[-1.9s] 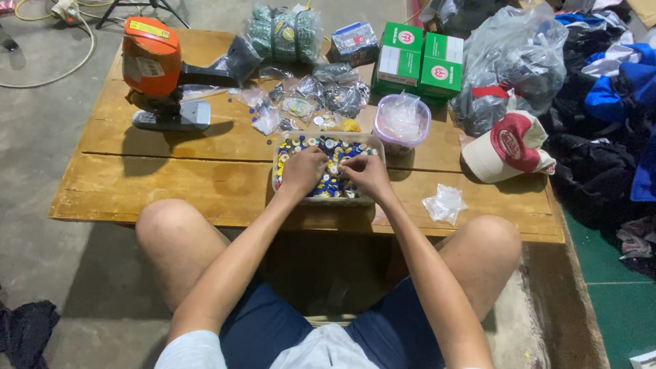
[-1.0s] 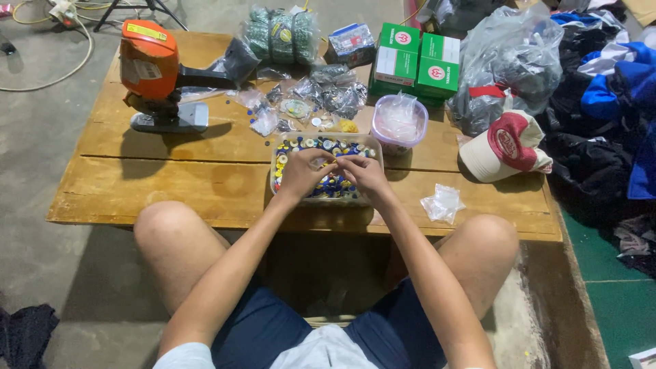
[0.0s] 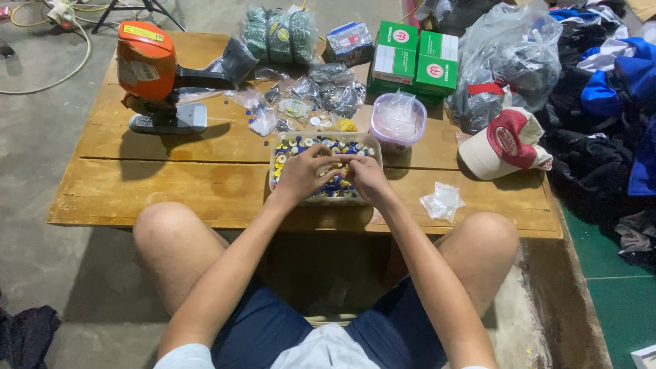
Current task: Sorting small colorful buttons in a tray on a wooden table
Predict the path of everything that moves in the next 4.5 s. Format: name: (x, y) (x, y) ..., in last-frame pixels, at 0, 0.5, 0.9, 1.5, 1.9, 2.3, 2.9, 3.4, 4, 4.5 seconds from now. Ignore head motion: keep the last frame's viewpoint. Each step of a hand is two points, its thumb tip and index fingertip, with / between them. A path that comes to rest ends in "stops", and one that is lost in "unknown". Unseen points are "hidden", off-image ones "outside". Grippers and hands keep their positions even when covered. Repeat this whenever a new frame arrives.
small clear plastic bag with yellow buttons: (337, 164) (335, 165) (334, 165) (335, 162) (331, 164) (328, 166) (321, 169) (315, 159) (314, 162) (320, 168)
left hand: (337, 171)/(339, 163) (337, 170)/(337, 167) (335, 161)/(335, 160) (333, 157)/(332, 155) (332, 174)/(324, 161) (333, 183)/(329, 154) (329, 174)/(332, 147) (328, 170)/(318, 162) (321, 171)/(315, 160) (325, 179)/(319, 164)
right hand: (347, 171)/(334, 156) (341, 167)/(332, 154) (337, 168)/(331, 153) (341, 167)/(335, 153) (347, 166)/(333, 147) (335, 164)/(327, 152) (325, 167)/(324, 162) (350, 164)/(349, 163) (348, 172)/(348, 168) (344, 172)/(343, 168)

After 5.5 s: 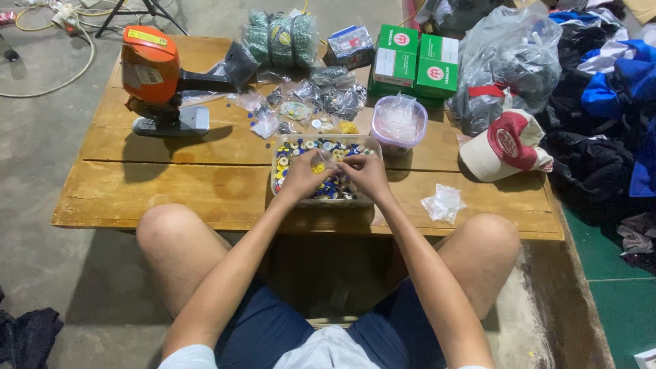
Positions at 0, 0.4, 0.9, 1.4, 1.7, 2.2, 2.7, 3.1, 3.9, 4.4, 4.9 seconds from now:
small clear plastic bag with yellow buttons: (322, 165) (319, 159) (324, 165) (303, 161) (313, 164) hidden hidden hidden hidden hidden hidden
left hand: (336, 172)/(329, 158) (335, 168)/(331, 156) (338, 173)/(334, 156) (307, 170)/(298, 167) (325, 167)/(319, 170) (326, 155)/(329, 156) (326, 155)/(328, 155) (325, 166)/(328, 165) (323, 171)/(317, 170) (322, 158)/(332, 150) (320, 160)/(331, 152)
right hand: (339, 165)/(337, 159) (339, 157)/(339, 153) (339, 158)/(333, 155) (353, 173)/(355, 166) (341, 175)/(333, 173) (345, 167)/(335, 160) (339, 161)/(337, 157) (337, 171)/(335, 170) (330, 165)/(337, 176) (344, 156)/(337, 154) (343, 165)/(337, 160)

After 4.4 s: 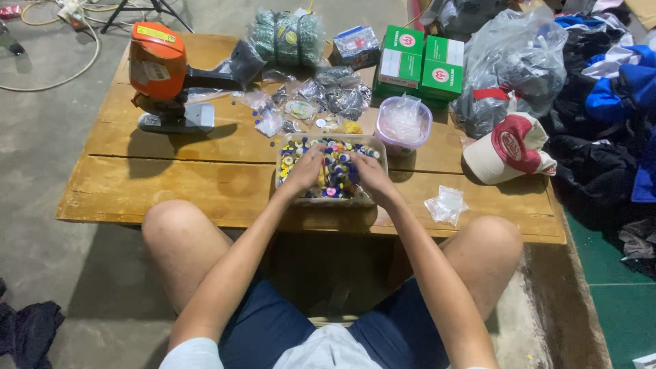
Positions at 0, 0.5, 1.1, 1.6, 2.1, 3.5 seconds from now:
left hand: (326, 157)/(337, 150) (324, 159)/(335, 151) (327, 176)/(328, 166) (324, 184)/(328, 172) (313, 166)/(315, 158) (336, 173)/(336, 166)
right hand: (349, 156)/(342, 154) (347, 164)/(341, 160) (345, 180)/(346, 176) (345, 179)/(342, 174) (351, 172)/(349, 167) (337, 173)/(337, 162)

